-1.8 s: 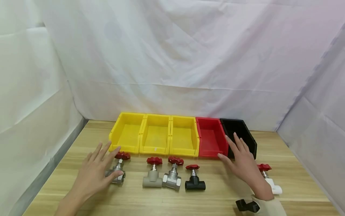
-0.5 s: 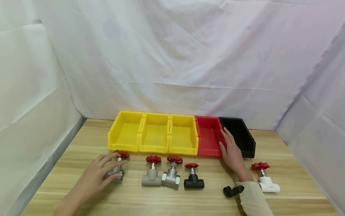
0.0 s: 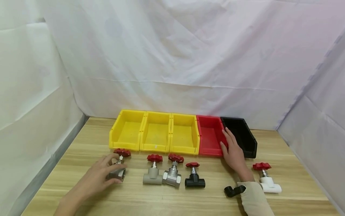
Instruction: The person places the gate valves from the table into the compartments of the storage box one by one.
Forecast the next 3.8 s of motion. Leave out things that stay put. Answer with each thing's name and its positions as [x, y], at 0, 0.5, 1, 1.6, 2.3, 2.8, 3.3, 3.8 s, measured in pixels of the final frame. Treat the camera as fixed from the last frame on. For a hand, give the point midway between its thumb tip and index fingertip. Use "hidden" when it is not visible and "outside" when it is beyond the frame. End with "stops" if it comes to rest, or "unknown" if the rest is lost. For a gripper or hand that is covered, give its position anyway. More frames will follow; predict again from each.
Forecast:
silver metal gate valve with red handwheel: [119, 167] [119, 166] [119, 166] [119, 166] [120, 160] [125, 140] [128, 131] [130, 129]
left hand: [124, 176] [122, 176] [122, 176] [123, 175] [123, 168] [129, 149] [131, 139] [133, 136]

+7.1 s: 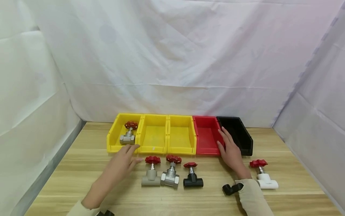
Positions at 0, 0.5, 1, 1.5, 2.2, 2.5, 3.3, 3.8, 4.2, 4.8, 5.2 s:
beige plastic gate valve with red handwheel: [151, 173] [151, 173] [152, 173] [152, 173] [152, 173] [152, 173] [152, 172] [151, 169] [152, 160] [153, 150] [155, 144]
left hand: [140, 154] [151, 172] [156, 178] [157, 182] [157, 185] [156, 185] [156, 183] [155, 179] [157, 169] [158, 159] [160, 152]

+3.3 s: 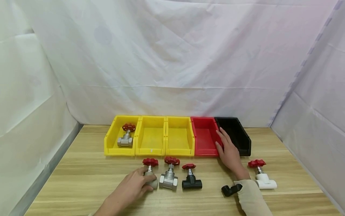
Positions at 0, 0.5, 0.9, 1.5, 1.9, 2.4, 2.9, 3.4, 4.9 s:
beige plastic gate valve with red handwheel: [150, 175] [149, 172] [150, 162] [151, 152] [153, 146] [153, 139] [153, 135] stops
left hand: [154, 185] [153, 181] [155, 171] [157, 161] [158, 154] [158, 147] [156, 143] [159, 142] [159, 142]

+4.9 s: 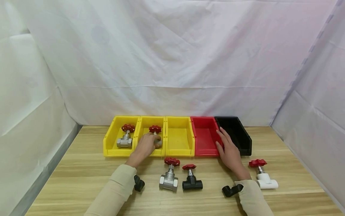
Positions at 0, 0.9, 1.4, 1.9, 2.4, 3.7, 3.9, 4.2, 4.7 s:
left hand: [159, 142] [158, 143] [158, 143] [156, 144] [159, 151] [173, 183] [174, 185] [175, 187] [177, 187]

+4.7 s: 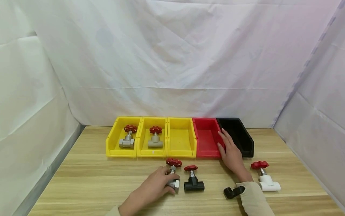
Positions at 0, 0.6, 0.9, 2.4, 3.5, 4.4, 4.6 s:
silver metal gate valve with red handwheel: [171, 176] [172, 176] [172, 176] [172, 176] [172, 175] [176, 164] [177, 160]
left hand: [178, 187] [179, 188] [179, 187] [179, 187] [180, 186] [184, 173] [185, 170]

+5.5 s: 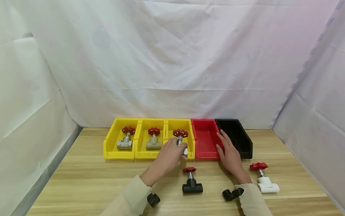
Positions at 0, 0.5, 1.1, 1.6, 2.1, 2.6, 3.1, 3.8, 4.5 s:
silver metal gate valve with red handwheel: [180, 144] [180, 140] [180, 137] [178, 136] [179, 138] [179, 139] stops
left hand: [186, 154] [187, 148] [186, 145] [184, 144] [184, 147] [185, 147] [184, 145] [183, 144] [173, 146]

